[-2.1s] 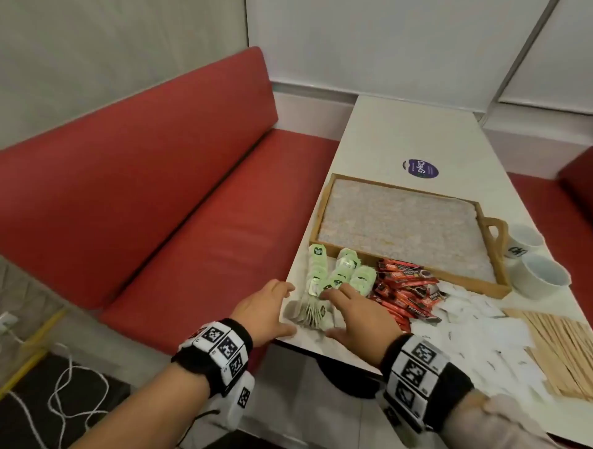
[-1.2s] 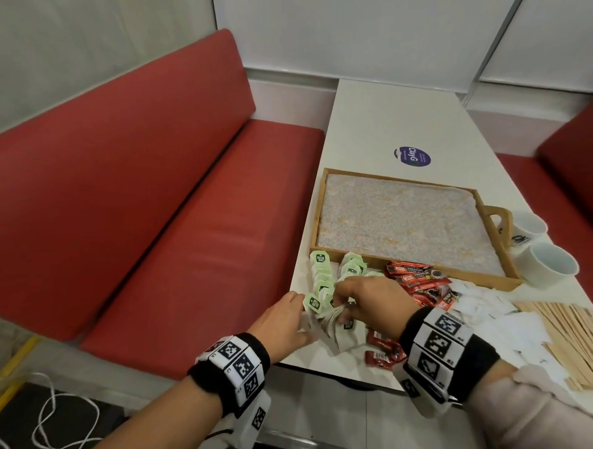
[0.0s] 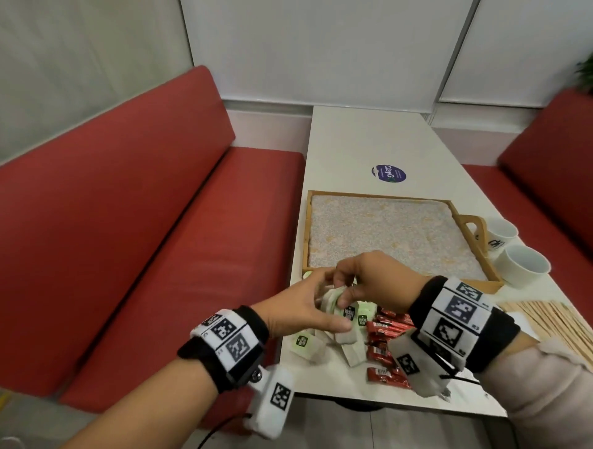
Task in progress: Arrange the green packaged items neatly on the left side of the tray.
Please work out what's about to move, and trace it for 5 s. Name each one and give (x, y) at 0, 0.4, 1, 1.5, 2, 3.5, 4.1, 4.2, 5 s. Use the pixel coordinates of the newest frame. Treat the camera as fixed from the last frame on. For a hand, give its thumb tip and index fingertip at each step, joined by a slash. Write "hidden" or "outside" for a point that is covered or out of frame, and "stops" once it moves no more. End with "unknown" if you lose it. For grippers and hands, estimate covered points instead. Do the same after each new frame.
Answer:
bunch of green-tagged tea bags: (337, 306) (339, 263) (306, 190) (302, 178) (304, 180) (291, 180) (292, 180) (294, 180) (296, 177)
green-tagged tea bag: hidden hidden (334, 191) (321, 196) (318, 195) (318, 198) (317, 197) (317, 197) (320, 181)
left hand: (352, 326)/(348, 276) (344, 274)/(351, 256) (316, 191)/(315, 192) (306, 187)/(308, 182) (309, 189)/(310, 183) (301, 183)/(298, 180) (302, 183)/(299, 181) (304, 185)/(301, 182) (308, 184)/(306, 181)
right hand: (334, 305)/(338, 293) (333, 259)/(345, 247) (341, 190)/(338, 189) (322, 196)/(324, 186) (318, 194)/(321, 186) (324, 203)/(325, 205) (323, 205)/(324, 204) (322, 205)/(323, 204) (318, 185)/(322, 185)

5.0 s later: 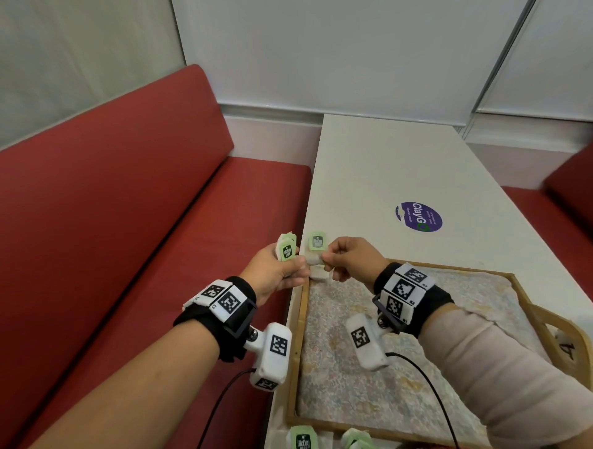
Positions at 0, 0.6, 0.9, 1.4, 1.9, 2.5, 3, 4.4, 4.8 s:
green-tagged tea bag: (316, 247) (316, 268) (315, 267) (322, 266) (322, 266) (322, 266) (322, 266) hidden hidden
green-tagged tea bag: hidden hidden hidden hidden (311, 250) (320, 279) (319, 277) (319, 283) hidden
green-tagged tea bag: hidden hidden hidden hidden hidden hidden hidden (309, 252) (326, 277)
left hand: (305, 257)/(302, 248) (299, 258)/(293, 250) (298, 265)/(294, 250) (301, 260)/(308, 251) (311, 257)/(316, 249) (286, 248)/(294, 243) (293, 249)/(303, 246) (300, 261)/(305, 249) (287, 252)/(294, 249)
right hand: (321, 255)/(326, 258) (330, 277)/(329, 281) (330, 276)/(331, 280) (324, 254)/(331, 263) (316, 257)/(322, 259) (328, 288)/(330, 292) (326, 287)/(330, 289) (312, 258)/(316, 263) (329, 281)/(334, 288)

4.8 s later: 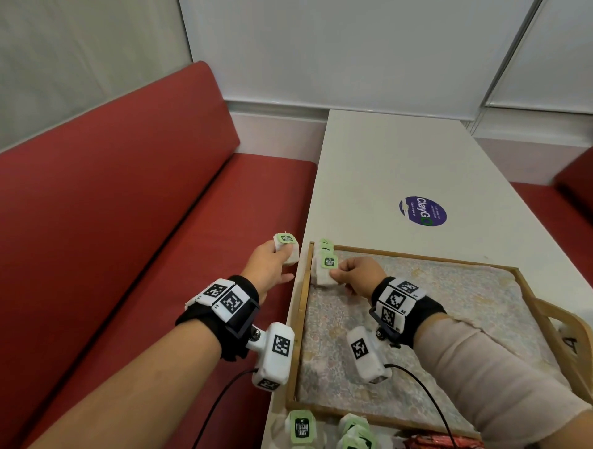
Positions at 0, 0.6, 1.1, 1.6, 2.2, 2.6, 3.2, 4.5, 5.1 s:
bunch of green-tagged tea bags: (286, 246) (289, 246) (292, 247) (301, 252) (323, 262) (323, 280) (321, 283) (320, 301) (320, 301)
green-tagged tea bag: (327, 268) (323, 273) (318, 271) (320, 272) (320, 288) hidden hidden hidden hidden
left hand: (289, 243)/(296, 241) (290, 244)/(296, 243) (295, 243)/(301, 243) (305, 249)/(306, 249) (319, 268)/(313, 250) (311, 272)/(307, 255) (308, 271)/(305, 257) (292, 409)/(292, 407) outside/(285, 442)
right hand: (330, 273)/(336, 279) (322, 281)/(332, 281) (324, 278)/(327, 273) (315, 285)/(316, 278) (324, 274)/(328, 280) (328, 290)/(331, 295) (324, 290)/(334, 289) outside/(304, 434) outside

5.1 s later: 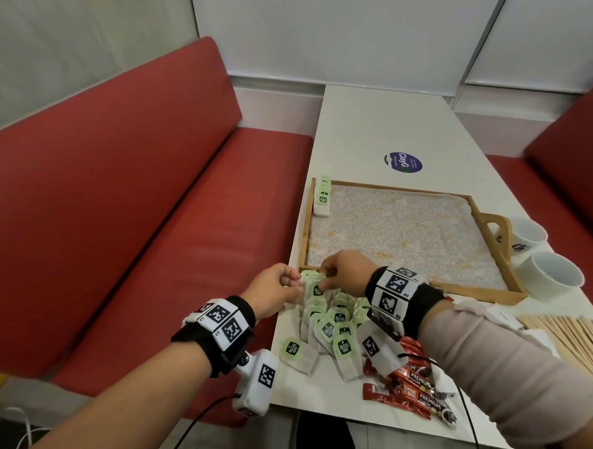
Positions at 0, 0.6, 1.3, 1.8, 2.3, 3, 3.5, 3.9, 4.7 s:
bunch of green-tagged tea bags: (313, 290) (319, 229) (314, 196) (301, 189) (293, 187) (295, 185) (297, 184) (296, 177) (295, 177)
green-tagged tea bag: hidden hidden hidden (323, 187) (323, 205) (322, 205) (322, 203) (322, 203) hidden
green-tagged tea bag: hidden hidden hidden hidden hidden hidden hidden (307, 185) (323, 210)
left hand: (303, 289)/(301, 279) (335, 234)/(335, 214) (327, 206)/(326, 191) (309, 185)/(314, 183) (295, 182)/(301, 183) (298, 180)/(304, 183) (307, 193)/(310, 182) (309, 191)/(310, 179) (299, 178)/(303, 174)
right hand: (316, 286)/(324, 281) (323, 220)/(327, 223) (321, 196)/(329, 200) (329, 189)/(335, 188) (329, 207)/(332, 207) (323, 210)/(331, 206) (317, 189)/(320, 195) (311, 191)/(317, 189) (325, 216)/(330, 218)

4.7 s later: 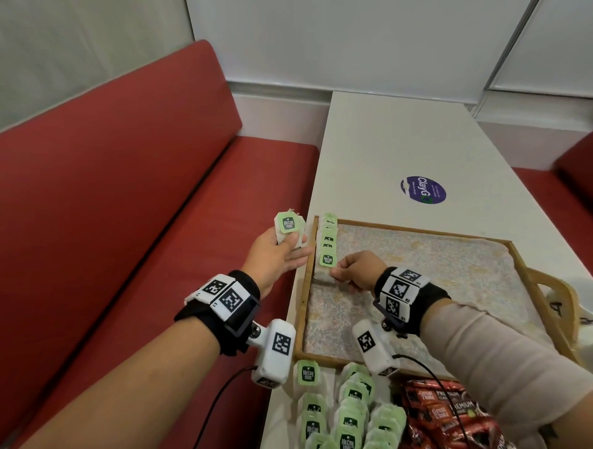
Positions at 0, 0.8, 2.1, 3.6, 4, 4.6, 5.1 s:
bunch of green-tagged tea bags: (290, 229) (286, 230) (294, 235) (295, 234) (319, 262) (328, 285) (325, 286)
green-tagged tea bag: hidden hidden (319, 242) (325, 277) (326, 288) hidden hidden
left hand: (296, 232)/(301, 224) (293, 231)/(298, 225) (305, 236)/(310, 232) (297, 231)/(306, 233) (322, 262)/(325, 261) (315, 269)/(307, 252) (312, 267)/(306, 252)
right hand: (329, 272)/(335, 277) (315, 287)/(316, 280) (323, 242)/(330, 248) (313, 276)/(319, 268) (320, 270)/(329, 276) (331, 294)/(340, 294) (328, 291)/(335, 294)

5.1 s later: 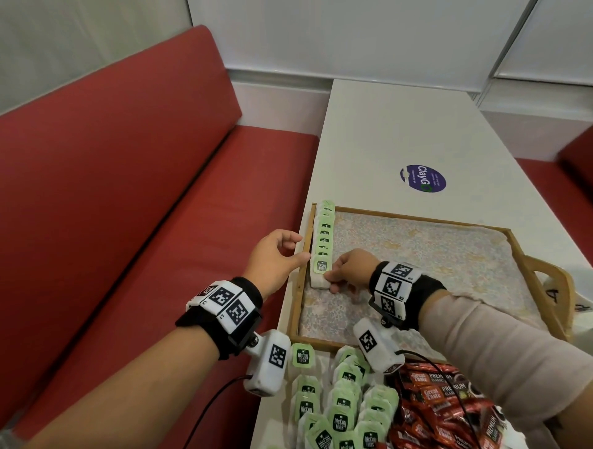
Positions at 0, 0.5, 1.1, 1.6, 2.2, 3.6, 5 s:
bunch of green-tagged tea bags: (321, 271) (320, 272) (319, 287) (319, 287) (319, 287) hidden hidden
bunch of green-tagged tea bags: (307, 403) (307, 403) (307, 403) (311, 407) (319, 398) (320, 259) (290, 238)
green-tagged tea bag: hidden hidden hidden hidden hidden (332, 273) (318, 279)
left hand: (308, 252)/(302, 237) (295, 256)/(295, 247) (290, 371)/(284, 368) outside/(291, 382) (316, 405)/(300, 411) (328, 275)/(330, 251) (293, 238)/(287, 231)
right hand: (324, 277)/(331, 279) (321, 282)/(333, 276) (318, 376)/(328, 367) outside/(318, 415) (323, 442)/(331, 405) (330, 268)/(344, 277) (322, 277)/(336, 270)

